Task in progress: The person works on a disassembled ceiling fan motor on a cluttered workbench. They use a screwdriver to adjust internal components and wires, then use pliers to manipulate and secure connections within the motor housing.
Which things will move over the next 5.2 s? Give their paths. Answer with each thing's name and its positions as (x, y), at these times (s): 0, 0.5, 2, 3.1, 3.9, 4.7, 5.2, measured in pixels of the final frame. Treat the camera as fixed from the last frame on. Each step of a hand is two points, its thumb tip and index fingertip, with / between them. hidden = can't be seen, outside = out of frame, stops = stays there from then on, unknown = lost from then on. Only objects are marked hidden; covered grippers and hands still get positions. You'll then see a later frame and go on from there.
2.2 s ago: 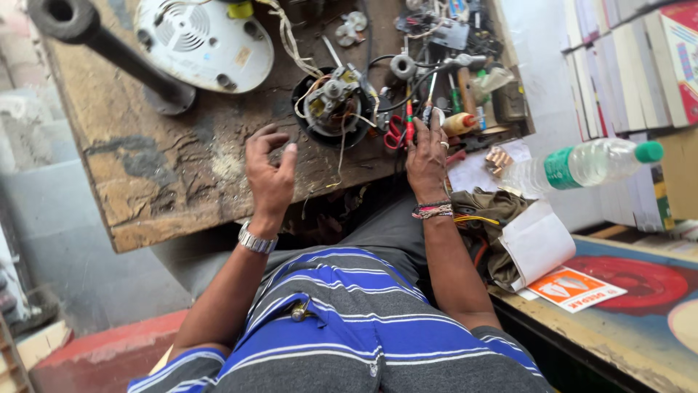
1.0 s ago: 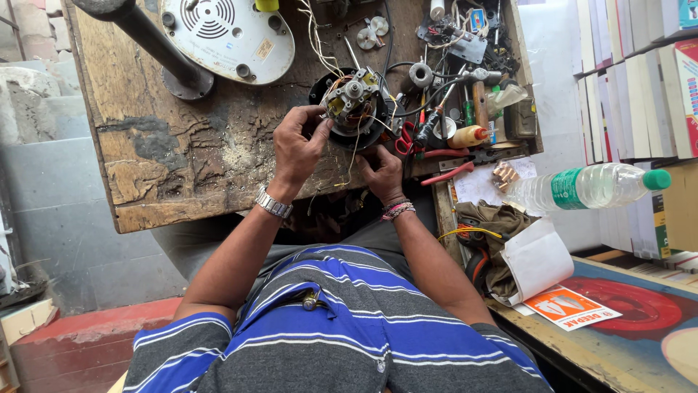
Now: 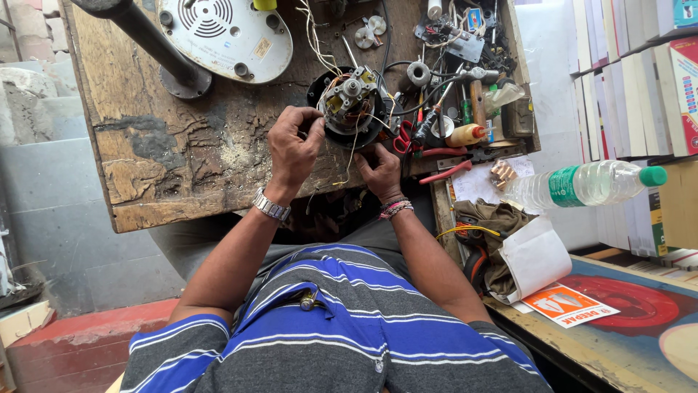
left hand: (320, 120)/(320, 120) (317, 105)/(315, 111) (324, 109)/(319, 111) (325, 106)/(315, 93) (314, 108)/(314, 98) (307, 100)/(308, 102) (304, 96)/(305, 109)

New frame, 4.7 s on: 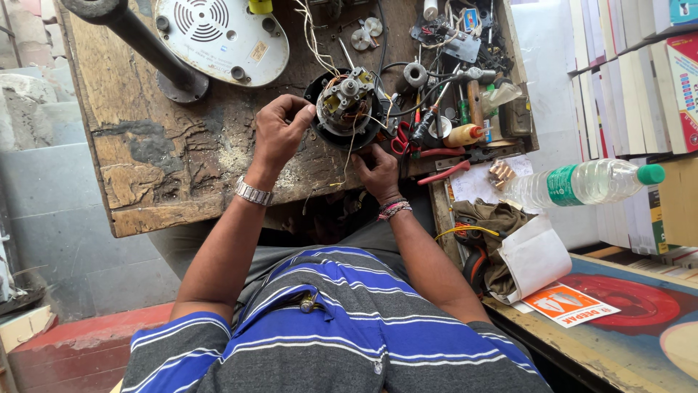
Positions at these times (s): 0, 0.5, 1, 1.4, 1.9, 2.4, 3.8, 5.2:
open electric motor with black base: (347, 105) (346, 106) (342, 110) (336, 114) (334, 114) (322, 99) (300, 69) (300, 76)
left hand: (312, 107)/(313, 109) (309, 103)/(310, 115) (312, 107)/(304, 124) (300, 119)/(299, 115) (300, 130)/(296, 125) (297, 102)/(277, 107) (257, 69)/(251, 80) (266, 96)/(265, 98)
right hand: (349, 149)/(355, 148) (349, 151)/(354, 149) (345, 156)/(350, 155) (340, 158)/(346, 157) (337, 159)/(345, 154) (325, 148)/(334, 143) (307, 126)/(316, 124) (307, 133)/(316, 129)

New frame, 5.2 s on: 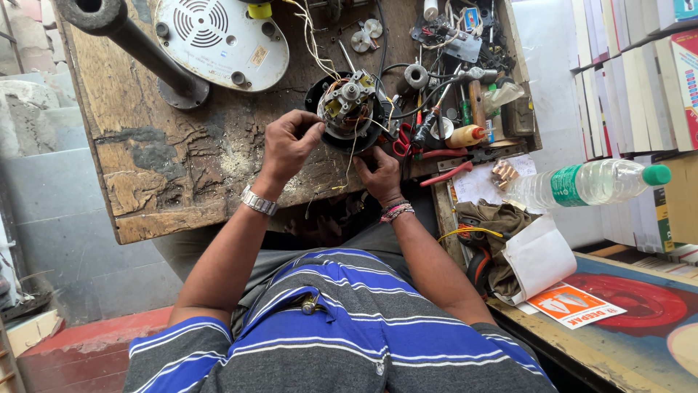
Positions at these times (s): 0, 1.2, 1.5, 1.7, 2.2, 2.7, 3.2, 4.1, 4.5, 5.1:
left hand: (322, 125)/(321, 126) (317, 120)/(318, 119) (320, 132)/(318, 131) (320, 120)/(324, 133) (311, 116)/(316, 109) (320, 105)/(317, 105) (310, 122)/(314, 115) (304, 112)/(303, 123) (304, 114)/(303, 125) (307, 126)/(309, 117)

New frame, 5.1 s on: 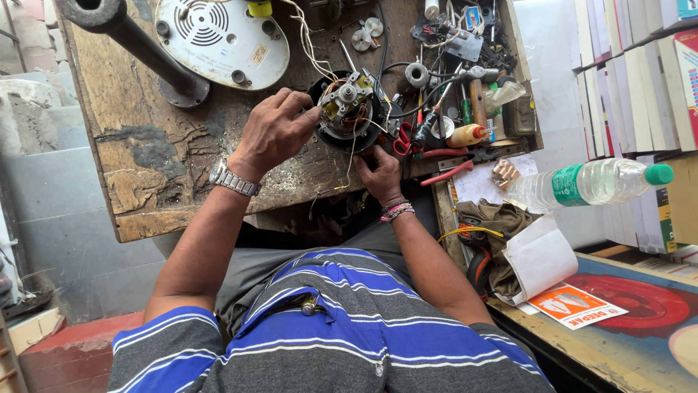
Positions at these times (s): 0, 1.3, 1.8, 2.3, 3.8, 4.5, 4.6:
open electric motor with black base: (348, 108) (345, 111) (346, 110) (346, 111) (337, 111) stops
left hand: (315, 120)/(317, 111) (318, 122)/(311, 118) (317, 116)/(312, 117) (325, 106)/(316, 108) (307, 113)/(306, 119) (316, 126)/(312, 117) (314, 125)/(310, 120)
right hand: (351, 151)/(357, 149) (348, 154)/(355, 151) (349, 153)/(355, 150) (347, 155)/(353, 151) (322, 128)/(322, 85) stops

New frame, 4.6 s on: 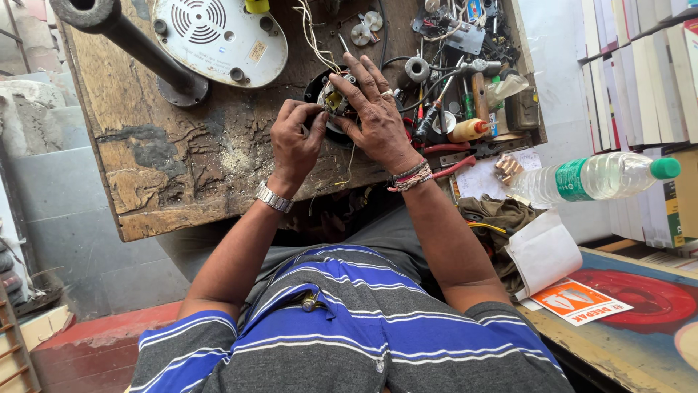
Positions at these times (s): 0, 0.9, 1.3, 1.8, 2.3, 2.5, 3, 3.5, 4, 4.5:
left hand: (325, 114)/(321, 109) (324, 124)/(324, 116) (324, 117)/(321, 112) (317, 112)/(317, 111) (311, 112)/(308, 107) (314, 108)/(313, 99) (312, 107)/(315, 109) (308, 103)/(312, 108) (312, 119)/(314, 114) (311, 113)/(313, 110)

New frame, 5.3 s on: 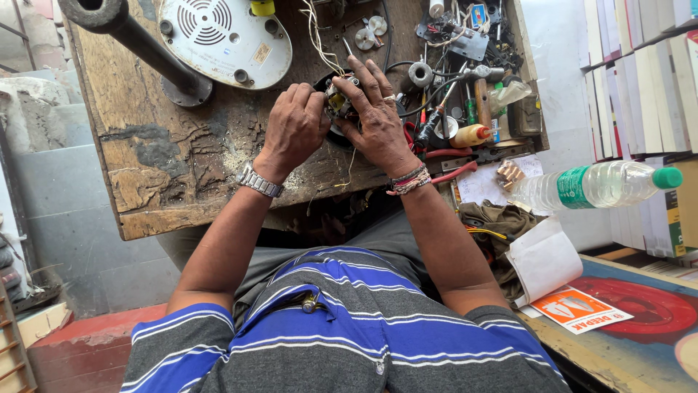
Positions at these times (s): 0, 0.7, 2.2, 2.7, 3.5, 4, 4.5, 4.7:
open electric motor with black base: (347, 106) (344, 109) (342, 110) (342, 111) (338, 114) stops
left hand: (322, 111)/(319, 103) (314, 107)/(319, 112) (319, 114)/(318, 108) (319, 113)/(318, 106) (317, 116)/(316, 114) (315, 109)/(313, 109) (306, 117)/(310, 121) (294, 126)/(296, 129)
right hand: (338, 124)/(335, 80) (333, 126)/(333, 84) (332, 127)/(331, 85) (332, 127)/(330, 85) (327, 129)/(325, 88) stops

